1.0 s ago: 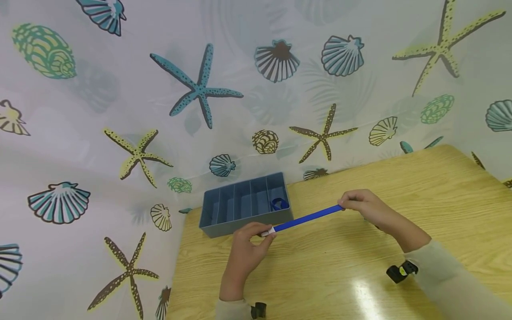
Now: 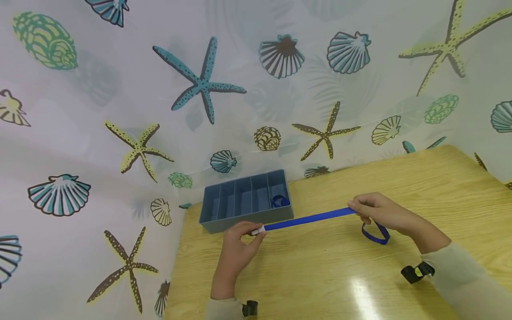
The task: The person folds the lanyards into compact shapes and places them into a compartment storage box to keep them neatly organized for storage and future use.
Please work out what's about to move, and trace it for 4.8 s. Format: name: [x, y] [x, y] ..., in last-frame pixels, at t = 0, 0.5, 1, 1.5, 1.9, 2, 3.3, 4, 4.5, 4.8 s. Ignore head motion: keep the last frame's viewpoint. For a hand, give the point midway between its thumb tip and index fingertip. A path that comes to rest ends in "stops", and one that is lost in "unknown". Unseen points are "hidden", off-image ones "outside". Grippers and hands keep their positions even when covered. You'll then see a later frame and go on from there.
blue lanyard with white clip: [331, 214] [327, 217] [325, 215] [319, 216] [316, 217] [316, 216] [312, 215] [314, 211] stops
left hand: [266, 227] [265, 226] [260, 226] [256, 223] [251, 224] [251, 224] [242, 224] stops
right hand: [352, 208] [352, 210] [350, 207] [349, 207] [352, 205] [353, 205] [368, 200] [381, 192] [387, 190] [390, 183]

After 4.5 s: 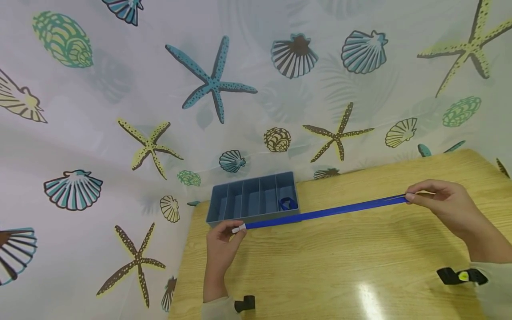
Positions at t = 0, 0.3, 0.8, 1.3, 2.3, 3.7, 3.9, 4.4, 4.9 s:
blue lanyard with white clip: [325, 212] [327, 212] [329, 211] [326, 213] [324, 217] [328, 215] [329, 218] [324, 234] [322, 208]
left hand: [246, 224] [247, 225] [247, 226] [246, 226] [248, 226] [248, 221] [249, 221] [256, 219] [243, 218]
right hand: [401, 194] [404, 188] [408, 188] [404, 190] [394, 198] [401, 194] [401, 194] [387, 195] [405, 187]

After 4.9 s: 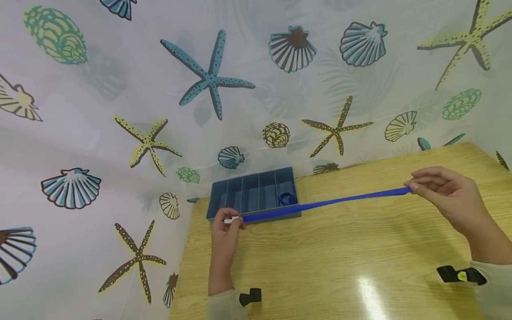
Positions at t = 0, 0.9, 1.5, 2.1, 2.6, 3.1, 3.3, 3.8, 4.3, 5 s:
blue lanyard with white clip: [322, 204] [324, 236] [327, 235] [319, 226] [319, 225] [319, 221] [320, 221] [320, 220] [316, 219] [317, 217]
left hand: [243, 214] [278, 214] [305, 216] [301, 216] [295, 216] [288, 213] [285, 212] [281, 211] [276, 212] [267, 212]
right hand: [404, 181] [362, 196] [316, 219] [320, 222] [320, 223] [324, 221] [326, 220] [333, 219] [340, 220] [348, 217]

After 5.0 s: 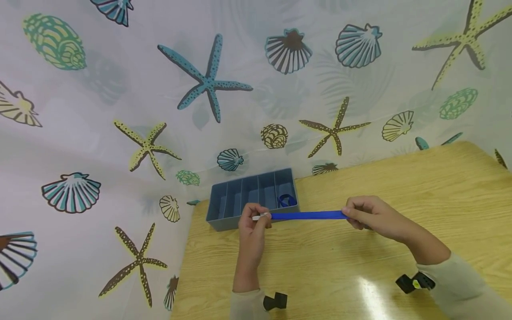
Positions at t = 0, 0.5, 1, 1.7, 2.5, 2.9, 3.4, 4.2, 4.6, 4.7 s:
blue lanyard with white clip: [317, 215] [321, 213] [316, 215] [318, 230] [325, 232] [328, 230] [328, 218] [339, 225] [328, 222] [330, 224]
left hand: [267, 212] [264, 211] [261, 212] [255, 215] [252, 218] [262, 220] [286, 230] [329, 226] [326, 220] [327, 219]
right hand: [347, 214] [342, 207] [337, 208] [344, 231] [341, 234] [342, 232] [333, 219] [325, 203] [322, 207] [321, 207]

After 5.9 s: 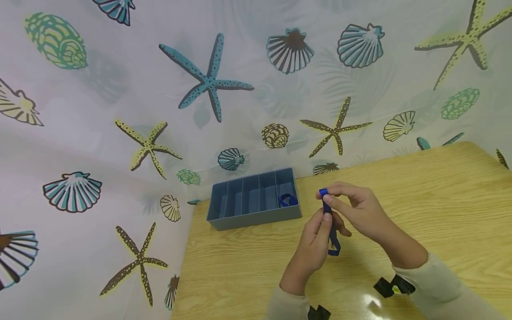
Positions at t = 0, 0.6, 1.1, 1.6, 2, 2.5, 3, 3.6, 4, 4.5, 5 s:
blue lanyard with white clip: [330, 219] [331, 212] [333, 202] [342, 195] [347, 193] [351, 193] [352, 196] [353, 197] [356, 196] stops
left hand: [334, 216] [334, 224] [332, 227] [337, 229] [340, 230] [346, 228] [339, 236] [336, 239] [335, 241] [342, 233] [346, 235]
right hand: [321, 197] [328, 189] [334, 177] [340, 170] [345, 170] [349, 170] [353, 170] [356, 171] [362, 166] stops

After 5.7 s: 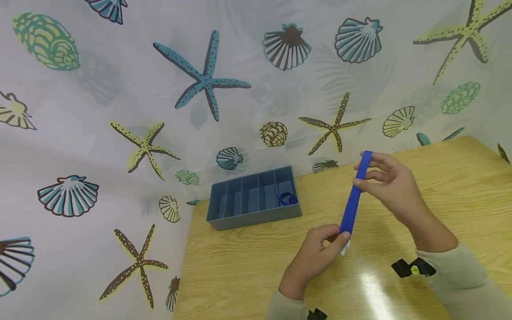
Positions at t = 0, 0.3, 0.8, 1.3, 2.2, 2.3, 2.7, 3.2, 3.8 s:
blue lanyard with white clip: [354, 197] [351, 200] [349, 201] [348, 203] [353, 206] [353, 207] [353, 209] stops
right hand: [354, 167] [349, 175] [348, 178] [349, 179] [359, 173] [361, 172] [364, 168] [363, 168] [361, 176]

